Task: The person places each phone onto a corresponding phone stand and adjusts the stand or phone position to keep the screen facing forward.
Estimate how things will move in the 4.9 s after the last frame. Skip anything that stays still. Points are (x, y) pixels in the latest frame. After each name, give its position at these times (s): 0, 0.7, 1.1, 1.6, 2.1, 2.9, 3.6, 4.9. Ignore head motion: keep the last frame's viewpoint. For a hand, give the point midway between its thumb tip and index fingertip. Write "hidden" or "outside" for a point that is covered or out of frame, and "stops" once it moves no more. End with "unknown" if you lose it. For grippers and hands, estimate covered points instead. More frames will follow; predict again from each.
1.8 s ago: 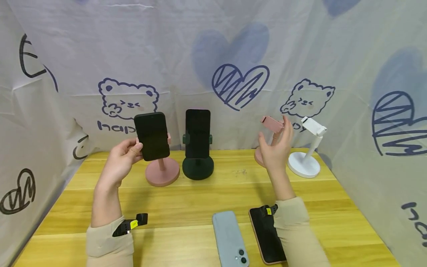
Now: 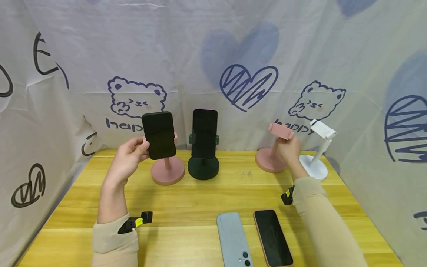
pink phone stand: (275, 149) (253, 154) (241, 156) (239, 157) (241, 158) (242, 157) (246, 156) (246, 156)
left hand: (152, 141) (151, 141) (152, 141) (152, 139) (149, 123) (221, 135) (238, 139) (238, 139)
right hand: (276, 134) (252, 136) (239, 139) (237, 139) (238, 139) (238, 140) (240, 139) (256, 137)

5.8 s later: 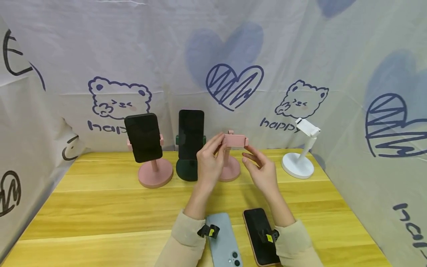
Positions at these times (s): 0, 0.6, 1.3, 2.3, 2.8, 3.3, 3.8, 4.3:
light blue phone: (225, 242) (225, 242) (225, 242) (225, 242) (225, 242) (224, 238) (228, 227) (233, 215)
right hand: (242, 151) (225, 175) (218, 209) (218, 226) (220, 226) (219, 219) (226, 207) (232, 195)

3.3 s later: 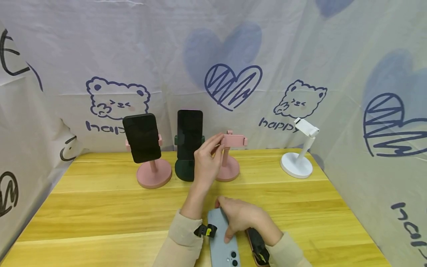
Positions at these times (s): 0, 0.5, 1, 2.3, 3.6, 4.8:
pink phone stand: (227, 156) (227, 156) (228, 155) (236, 163) stops
light blue phone: (223, 238) (227, 227) (232, 215) (243, 169) (250, 158) (250, 155)
left hand: (222, 139) (222, 139) (223, 139) (229, 141) (236, 155) (233, 145)
right hand: (218, 219) (225, 208) (231, 195) (250, 159) (263, 151) (256, 153)

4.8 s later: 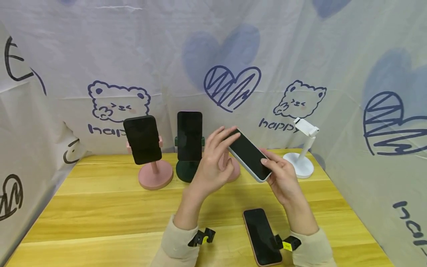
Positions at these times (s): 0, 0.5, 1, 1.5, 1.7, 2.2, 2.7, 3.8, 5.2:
pink phone stand: (230, 165) (230, 165) (230, 165) (230, 165) (230, 165) (230, 165) (230, 165) (225, 152) (226, 151)
light blue phone: (249, 155) (248, 146) (243, 148) (243, 147) (243, 150) (246, 160) (254, 155) (261, 122) (243, 120)
left hand: (233, 145) (227, 141) (230, 146) (230, 145) (229, 145) (233, 151) (223, 137) stops
right hand: (256, 153) (259, 149) (253, 151) (253, 153) (252, 154) (246, 159) (253, 158) (258, 127) (241, 123)

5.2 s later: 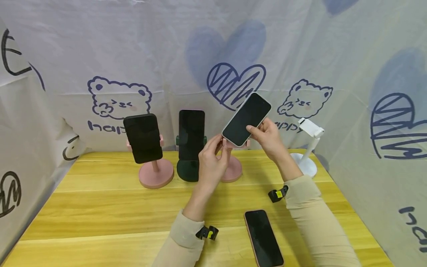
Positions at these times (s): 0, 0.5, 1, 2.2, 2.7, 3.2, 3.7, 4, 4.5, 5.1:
light blue phone: (246, 119) (246, 120) (246, 120) (241, 122) (240, 121) (239, 121) (237, 123) stops
right hand: (244, 123) (244, 126) (244, 126) (242, 128) (241, 119) (244, 112) (242, 114) stops

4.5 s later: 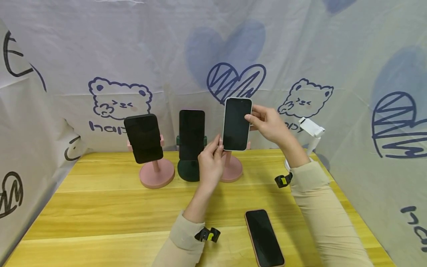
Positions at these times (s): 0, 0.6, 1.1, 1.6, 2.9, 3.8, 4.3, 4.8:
pink phone stand: (230, 157) (230, 157) (230, 157) (230, 158) (230, 161) (231, 166) stops
light blue phone: (237, 124) (237, 125) (237, 126) (236, 129) (235, 132) (235, 138) stops
right hand: (241, 114) (241, 115) (241, 116) (240, 120) (240, 123) (239, 128) stops

